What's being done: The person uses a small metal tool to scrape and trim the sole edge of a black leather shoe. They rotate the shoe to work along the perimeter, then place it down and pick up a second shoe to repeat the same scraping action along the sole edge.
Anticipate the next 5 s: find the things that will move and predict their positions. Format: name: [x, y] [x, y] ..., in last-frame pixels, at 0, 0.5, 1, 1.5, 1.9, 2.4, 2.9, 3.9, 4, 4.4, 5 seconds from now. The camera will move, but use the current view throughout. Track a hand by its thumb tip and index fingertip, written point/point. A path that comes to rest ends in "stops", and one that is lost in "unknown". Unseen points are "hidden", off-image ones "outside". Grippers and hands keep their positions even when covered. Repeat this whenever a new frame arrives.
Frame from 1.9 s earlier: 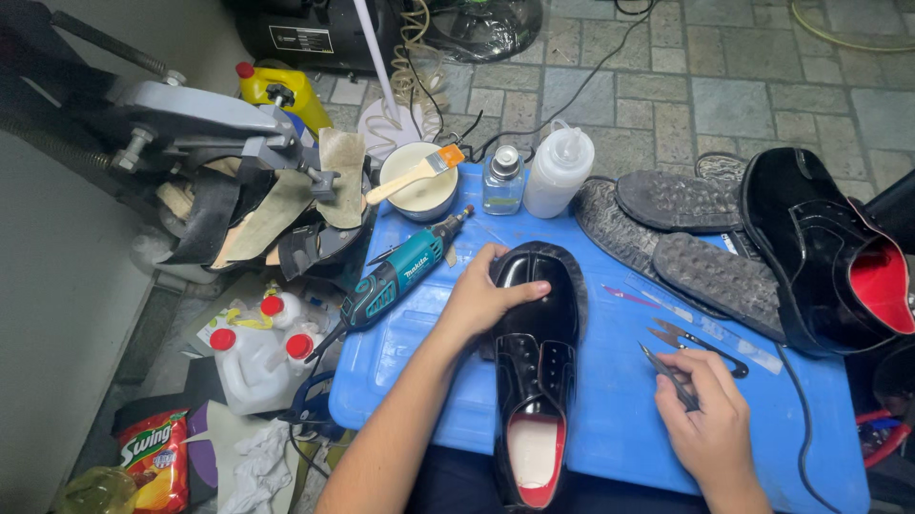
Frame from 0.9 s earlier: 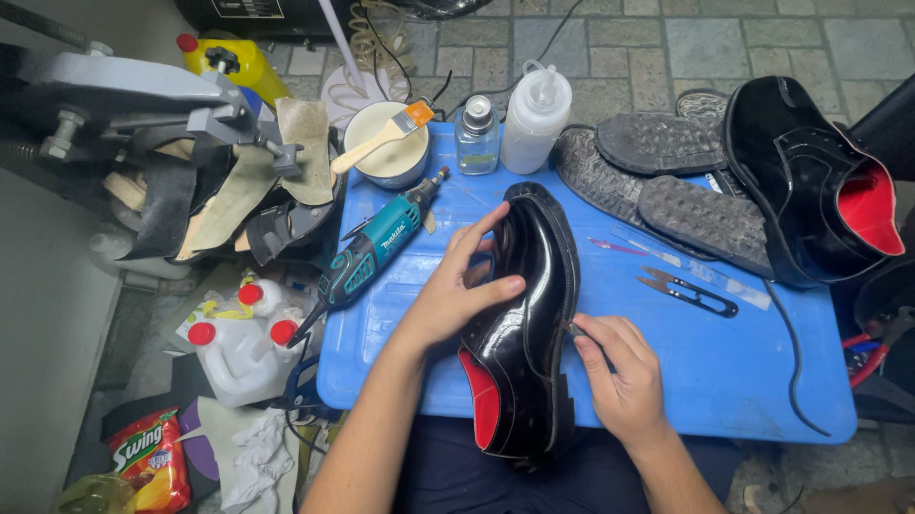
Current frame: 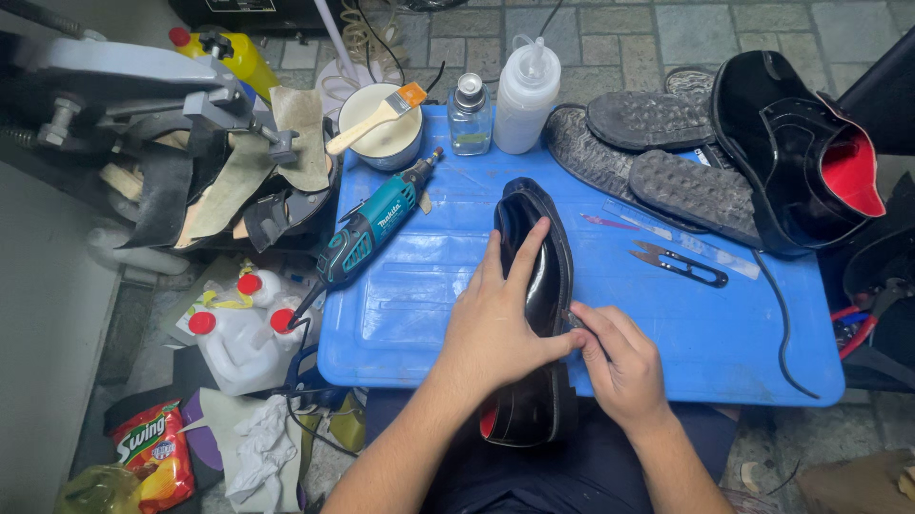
small metal trimming blade: [583, 327] [581, 320] [579, 318] [581, 313] [581, 307] [582, 299] [585, 287] [585, 274] [586, 274] [577, 305] [578, 299]
left hand: [584, 345]/[540, 216] [582, 344]/[543, 213] [572, 345]/[547, 215] [573, 348]/[548, 216] [573, 345]/[547, 214] [575, 345]/[547, 214] [575, 345]/[548, 215] [570, 345]/[515, 221] [569, 345]/[517, 222] [543, 369]/[522, 244] [542, 370]/[525, 246]
right hand: [578, 330]/[576, 303] [583, 326]/[580, 300] [581, 319]/[579, 297] [580, 313]/[578, 293] [579, 309]/[579, 288] [583, 300]/[581, 279] [583, 291]/[581, 270] [584, 278]/[581, 253] [584, 279]/[581, 253] [574, 307]/[568, 280] [574, 299]/[567, 274]

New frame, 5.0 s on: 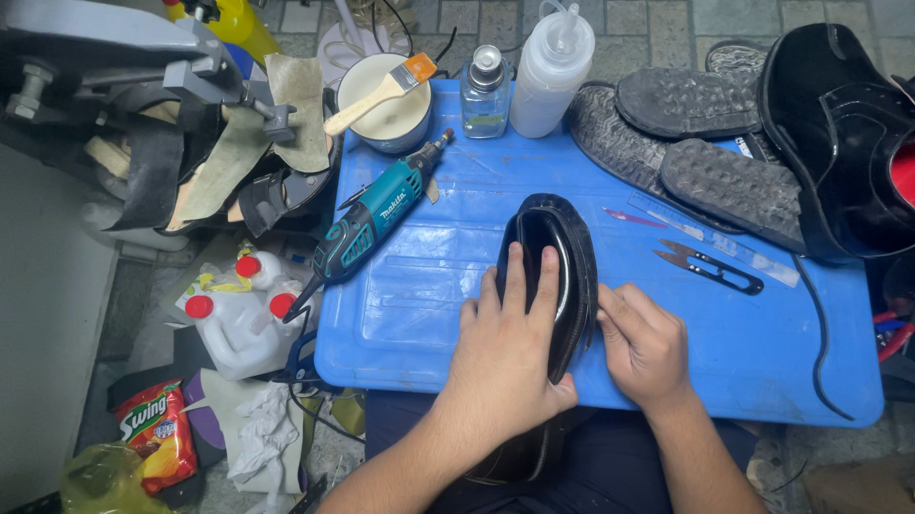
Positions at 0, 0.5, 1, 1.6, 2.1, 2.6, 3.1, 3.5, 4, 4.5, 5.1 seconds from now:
black leather shoe with red lining: [556, 331] [555, 330] [555, 329] [555, 329] [555, 328] [553, 335] [536, 387] [548, 387] [552, 387] stops
small metal trimming blade: [600, 307] [601, 295] [600, 287] [600, 274] [599, 265] [603, 261] hidden hidden hidden hidden hidden
left hand: [558, 384]/[545, 250] [558, 382]/[543, 251] [556, 382]/[542, 251] [558, 380]/[542, 250] [558, 381]/[544, 251] [582, 382]/[536, 249] [606, 378]/[534, 241] [606, 386]/[537, 247] stops
right hand: [596, 306]/[590, 279] [599, 294]/[591, 270] [599, 289]/[587, 258] [596, 276]/[584, 246] [598, 267]/[581, 239] [601, 267]/[587, 240] [616, 328]/[609, 299] [620, 328]/[611, 301] [620, 321]/[610, 297] [625, 310]/[614, 287] [623, 301]/[608, 277]

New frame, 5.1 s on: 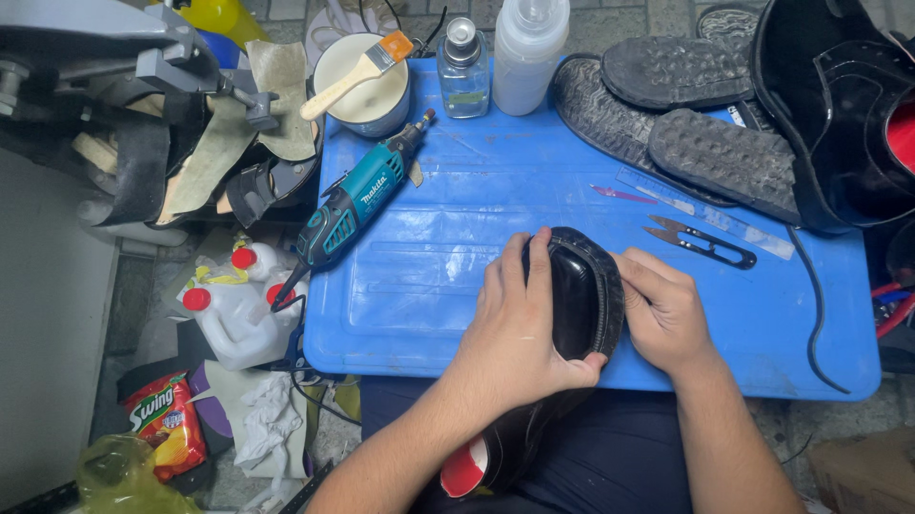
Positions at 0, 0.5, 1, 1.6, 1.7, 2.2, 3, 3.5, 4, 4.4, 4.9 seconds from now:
black leather shoe with red lining: [543, 366] [548, 373] [512, 399] [513, 394] [512, 393] [511, 402] [512, 404] [510, 410] [509, 413] stops
left hand: [596, 369]/[535, 232] [605, 386]/[549, 237] [557, 355]/[562, 307] [562, 337]/[572, 296] [561, 333]/[570, 292] [560, 346]/[568, 305] [562, 362]/[569, 323] [566, 373]/[574, 328] [570, 382]/[561, 324] [573, 386]/[563, 328] [574, 388]/[562, 323]
right hand: [611, 278]/[595, 255] [625, 291]/[608, 267] [607, 352]/[586, 323] [609, 353]/[598, 330] [609, 352]/[598, 331] [607, 355]/[591, 332] [605, 355]/[580, 327] [606, 351]/[581, 326] [607, 352]/[575, 330] [604, 351]/[573, 330] [599, 350]/[572, 332]

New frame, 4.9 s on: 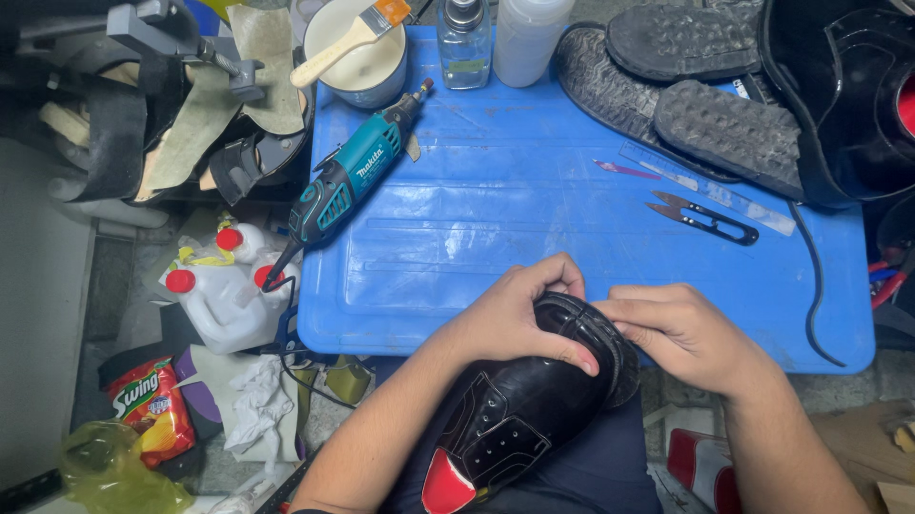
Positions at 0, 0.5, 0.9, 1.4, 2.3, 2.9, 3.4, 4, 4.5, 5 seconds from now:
black leather shoe with red lining: [526, 400] [530, 401] [532, 402] [532, 403] [534, 419] [538, 421] [491, 328] [503, 297] stops
left hand: [589, 370]/[575, 305] [592, 372]/[574, 303] [595, 374]/[573, 301] [594, 372]/[571, 297] [583, 365]/[556, 314] [577, 366]/[563, 329] [591, 337]/[585, 278] [606, 328]/[604, 271] [605, 330]/[605, 273] [603, 337]/[604, 281]
right hand: [612, 332]/[585, 314] [610, 331]/[582, 311] [609, 328]/[580, 308] [607, 325]/[581, 307] [607, 338]/[577, 324] [611, 332]/[584, 322] [623, 304]/[612, 293] [635, 294]/[627, 284] [632, 295]/[625, 286] [630, 302]/[625, 292]

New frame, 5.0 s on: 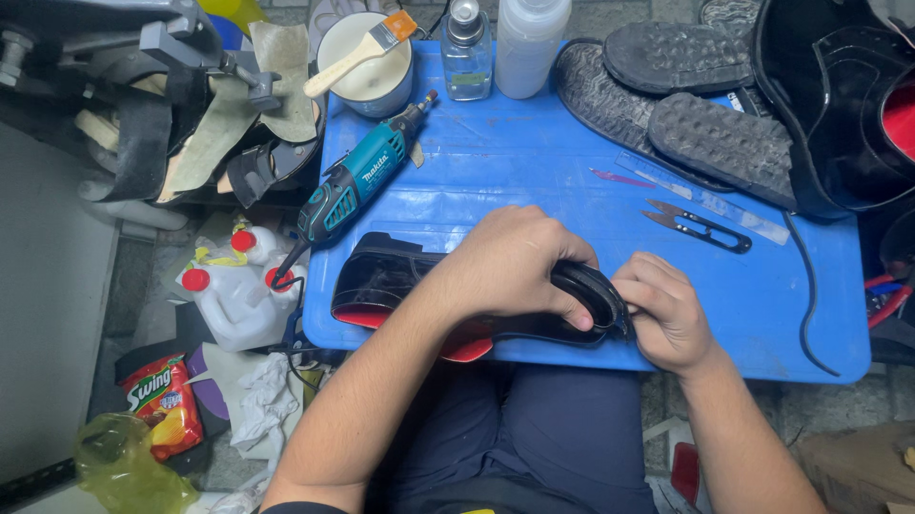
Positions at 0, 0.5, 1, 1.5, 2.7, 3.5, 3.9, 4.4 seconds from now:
black leather shoe with red lining: [483, 294] [484, 298] [488, 292] [573, 245] [584, 238] stops
small metal trimming blade: [629, 308] [629, 309] [634, 321] [696, 328] [708, 318] [706, 305] [705, 295] [701, 282]
left hand: [583, 334]/[586, 280] [583, 337]/[586, 287] [561, 332]/[514, 249] [619, 312]/[623, 216] [639, 296]/[591, 197] stops
right hand: [615, 304]/[607, 293] [621, 307]/[605, 291] [637, 320]/[615, 300] [689, 316]/[689, 303] [706, 311]/[692, 292] [712, 303]/[682, 278] [708, 296]/[678, 269] [701, 287]/[671, 259]

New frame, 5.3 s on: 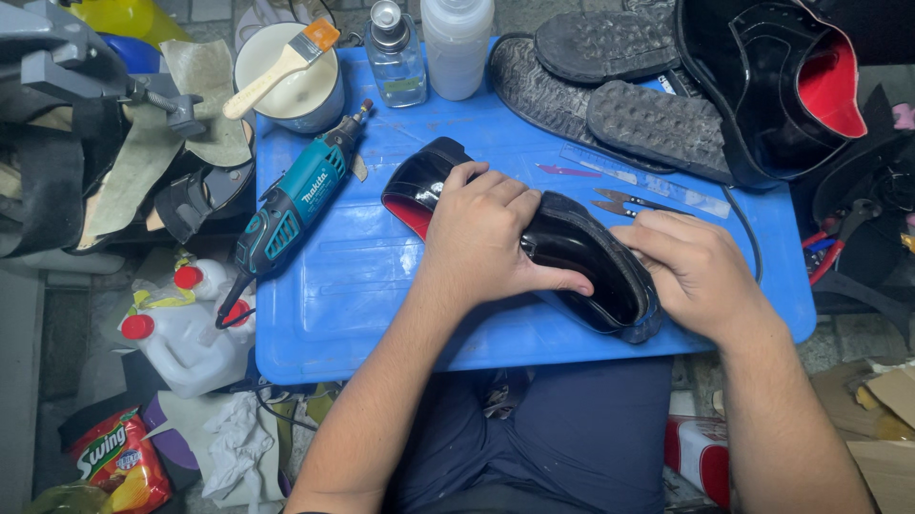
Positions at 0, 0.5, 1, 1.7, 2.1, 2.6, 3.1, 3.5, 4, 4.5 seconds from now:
black leather shoe with red lining: [526, 241] [524, 241] [524, 242] [519, 241] [518, 242] [502, 258] [500, 274] stops
small metal trimming blade: [635, 254] [624, 244] [615, 235] [605, 228] [601, 225] [580, 260] [574, 286] [572, 282] [567, 276] [565, 269]
left hand: [587, 298]/[531, 203] [586, 299]/[532, 204] [586, 300]/[531, 206] [583, 301]/[524, 216] [581, 301]/[525, 213] [527, 315]/[494, 215] [466, 182]/[453, 158] [471, 192]/[463, 161] stops
right hand: [631, 257]/[607, 237] [627, 248]/[595, 227] [624, 240]/[591, 222] [621, 234]/[592, 213] [613, 234]/[582, 219] [581, 269]/[560, 257] [576, 291]/[551, 273] [577, 286]/[549, 269] [574, 282]/[546, 263] [568, 274]/[542, 262]

